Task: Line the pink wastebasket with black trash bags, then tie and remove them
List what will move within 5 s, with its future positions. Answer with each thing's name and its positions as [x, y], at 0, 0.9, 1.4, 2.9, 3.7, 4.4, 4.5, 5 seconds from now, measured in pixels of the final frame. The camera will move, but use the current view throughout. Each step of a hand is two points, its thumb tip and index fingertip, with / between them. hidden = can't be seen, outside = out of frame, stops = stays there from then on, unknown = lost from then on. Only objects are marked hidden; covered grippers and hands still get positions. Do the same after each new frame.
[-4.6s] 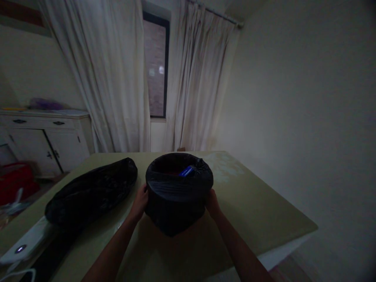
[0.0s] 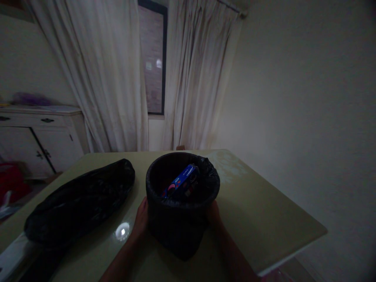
black trash bag with rubbish: [182, 210] [182, 210] [182, 210] [178, 202] [182, 202] [185, 212] [184, 210] [185, 199]
left hand: [155, 197]/[157, 195] [155, 196]/[157, 195] [155, 196]/[157, 194] [138, 200]/[140, 198] [150, 200]/[152, 186] [161, 223]/[157, 233] [163, 222]/[157, 233] [165, 212]/[162, 222]
right hand: [201, 199]/[198, 197] [201, 200]/[198, 198] [201, 199]/[198, 198] [205, 197]/[204, 191] [213, 193]/[207, 186] [201, 181]/[196, 169] [197, 182]/[192, 173] [198, 163]/[196, 154]

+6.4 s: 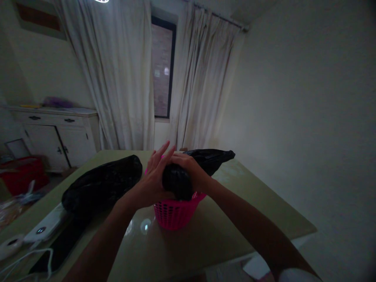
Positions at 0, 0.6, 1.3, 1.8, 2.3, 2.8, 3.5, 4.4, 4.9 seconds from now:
black trash bag with rubbish: [191, 171] [181, 174] [180, 178] [177, 180] [179, 180] [174, 181] [178, 181] [255, 142] [246, 172]
empty black trash bag: [102, 185] [102, 185] [102, 185] [102, 185] [102, 185] [102, 185] [102, 185] [102, 183] [119, 165]
left hand: [181, 195]/[175, 149] [161, 156]/[161, 159] [182, 162]/[174, 142] [174, 153]/[178, 147] [171, 163]/[181, 155] [173, 153]/[169, 168] [145, 160]/[137, 156] [129, 194]/[124, 189] unknown
right hand: [170, 171]/[164, 169] [218, 155]/[216, 156] [177, 151]/[178, 155] [172, 160]/[175, 165] [177, 162]/[176, 168] [170, 176]/[171, 159] [203, 182]/[198, 176] [315, 134]/[298, 129] unknown

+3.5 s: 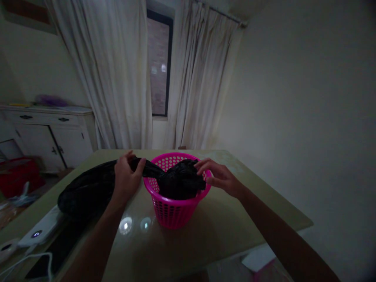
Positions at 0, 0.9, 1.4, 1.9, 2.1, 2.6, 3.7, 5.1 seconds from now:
black trash bag with rubbish: [179, 180] [256, 140] [244, 176] [234, 206] stops
empty black trash bag: [91, 190] [100, 183] [119, 163] [172, 107] [187, 134] [190, 172] [182, 195] [168, 184]
left hand: [144, 160]/[136, 156] [128, 194]/[123, 189] unknown
right hand: [204, 181]/[199, 175] [315, 130]/[300, 125] unknown

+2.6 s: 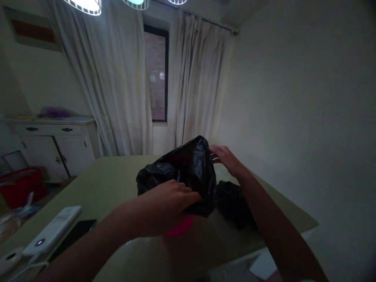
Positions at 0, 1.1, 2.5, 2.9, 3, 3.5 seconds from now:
empty black trash bag: [181, 174] [178, 197] [164, 187] [159, 181] [158, 180] [151, 172]
left hand: [190, 207]/[203, 208] [150, 217]/[159, 219] unknown
right hand: [206, 147]/[202, 152] [203, 177]/[202, 169] [172, 168]/[171, 158] unknown

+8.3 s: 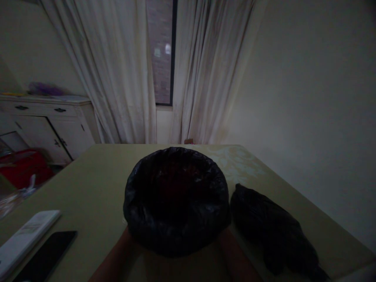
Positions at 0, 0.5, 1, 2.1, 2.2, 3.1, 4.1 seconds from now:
empty black trash bag: hidden hidden [173, 195] [170, 170] [166, 175] [164, 161] [70, 142]
pink plastic wastebasket: hidden hidden hidden [165, 269] outside hidden hidden

